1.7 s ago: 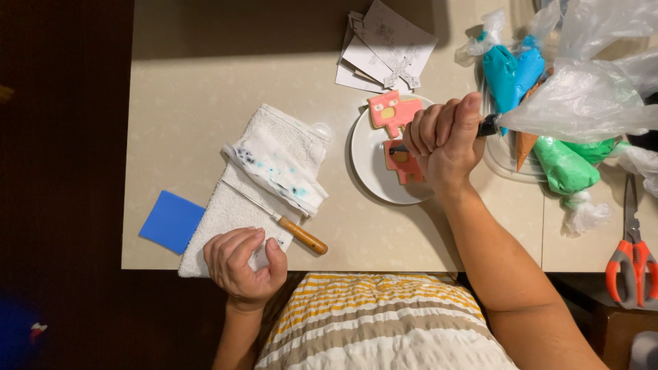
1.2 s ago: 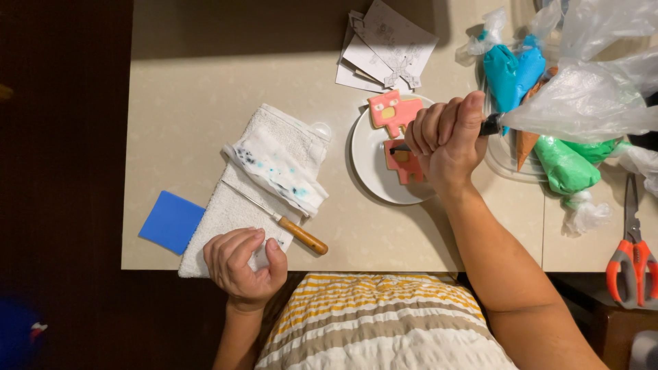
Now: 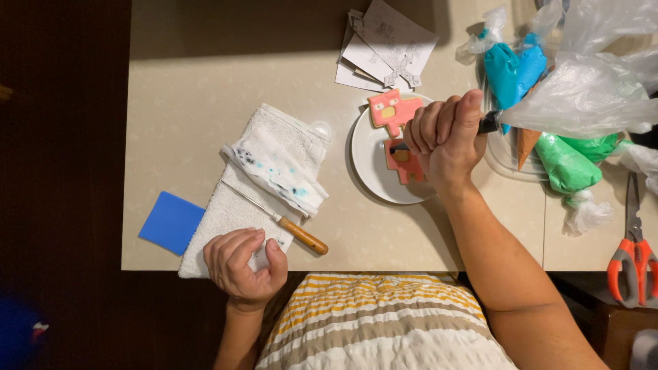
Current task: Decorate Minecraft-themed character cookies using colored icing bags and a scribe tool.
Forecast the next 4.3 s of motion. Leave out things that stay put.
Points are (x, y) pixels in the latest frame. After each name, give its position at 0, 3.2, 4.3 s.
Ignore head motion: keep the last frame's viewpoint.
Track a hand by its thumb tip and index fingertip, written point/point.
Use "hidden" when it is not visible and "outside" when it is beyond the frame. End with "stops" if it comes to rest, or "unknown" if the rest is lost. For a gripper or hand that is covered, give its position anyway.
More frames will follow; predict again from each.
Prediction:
black icing piping bag: (491, 121) (634, 231) (513, 136)
white plate with two pig cookies: (402, 148) (418, 183) (413, 200)
left hand: (269, 236)/(258, 236) (394, 241)/(395, 238) (296, 216)/(282, 210)
right hand: (481, 95)/(448, 142) outside (508, 113)/(466, 148)

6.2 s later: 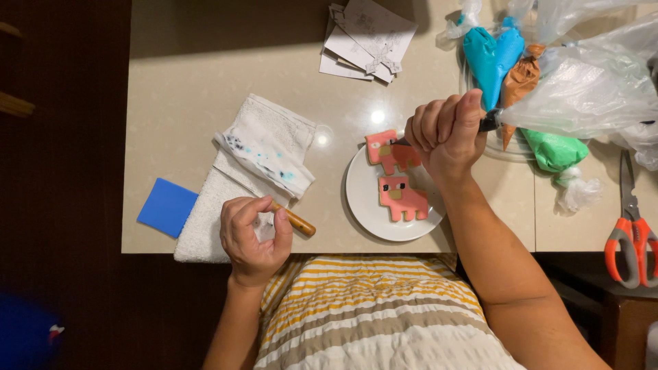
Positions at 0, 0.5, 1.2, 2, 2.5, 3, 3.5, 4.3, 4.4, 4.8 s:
black icing piping bag: (491, 120) (492, 118) (487, 120) (490, 120) (491, 117) (527, 101) (527, 99) (527, 115) (509, 116) (495, 114)
left hand: (281, 206)/(263, 198) (280, 208)/(264, 199) (280, 208)/(264, 199) (279, 208)/(263, 199) (280, 209)/(264, 199) (279, 208)/(263, 200) (287, 212)/(276, 205) (353, 224)/(357, 204) (348, 226)/(350, 203) (296, 218)/(290, 208)
right hand: (480, 94)/(451, 138) (482, 93)/(451, 134) (477, 94)/(447, 134) (476, 94)/(449, 135) (478, 91)/(449, 135) (528, 74)/(481, 129) (526, 71)/(475, 123) (537, 91)/(482, 140) (508, 93)/(464, 137) (487, 91)/(451, 132)

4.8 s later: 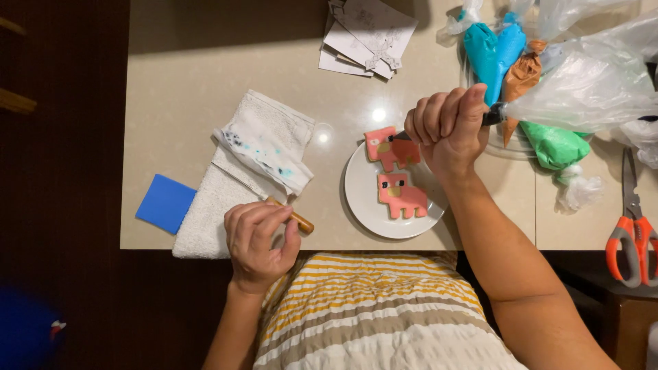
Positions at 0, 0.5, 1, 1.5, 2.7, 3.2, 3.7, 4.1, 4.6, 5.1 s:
black icing piping bag: (495, 114) (493, 115) (512, 106) (523, 114) (503, 117) (503, 119) (504, 118) (511, 115) (565, 106) (473, 114)
left hand: (294, 219)/(288, 209) (295, 217)/(289, 208) (296, 218)/(290, 210) (329, 225)/(332, 216) (323, 222)/(326, 212) (323, 222)/(325, 212) (323, 221)/(325, 212) (325, 223)/(328, 212) (346, 232)/(352, 210) (306, 224)/(307, 211)
right hand: (487, 91)/(451, 133) (479, 91)/(449, 134) (505, 79)/(468, 128) (522, 88)/(476, 136) (496, 91)/(460, 135) (495, 92)/(460, 137) (496, 92)/(461, 137) (504, 90)/(465, 134) (573, 79)/(509, 135) (459, 92)/(432, 134)

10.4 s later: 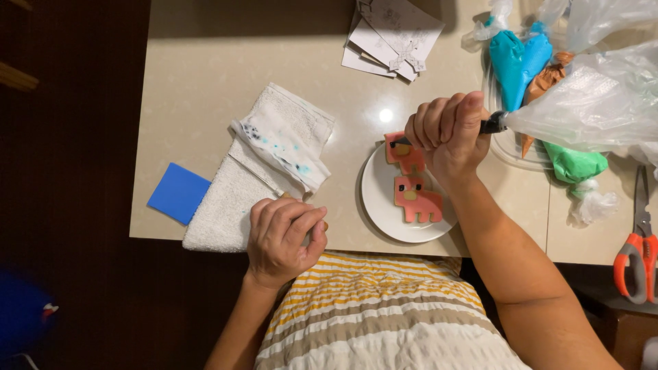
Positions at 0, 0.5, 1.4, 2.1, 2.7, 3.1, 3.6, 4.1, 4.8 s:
black icing piping bag: (495, 123) (497, 123) (494, 128) (587, 127) (463, 52) (262, 46) (210, 116) stops
scribe tool with wooden handle: (283, 195) (283, 195) (283, 195) (283, 195) (283, 195) (297, 180) (318, 180) (503, 99) (463, 144)
left hand: (318, 219)/(321, 208) (318, 220)/(321, 209) (317, 220)/(321, 209) (317, 222)/(319, 212) (313, 208)/(314, 197) (304, 207)/(314, 184) (339, 188)/(319, 170) (325, 202)/(308, 187) (287, 201)/(279, 190)
right hand: (482, 97)/(451, 138) (485, 98)/(452, 139) (479, 104)/(451, 142) outside/(622, 131) (424, 91)/(412, 70) (258, 80)/(256, 50) (366, 206)/(315, 131) (527, 87)/(519, 102) (441, 137)/(463, 137)

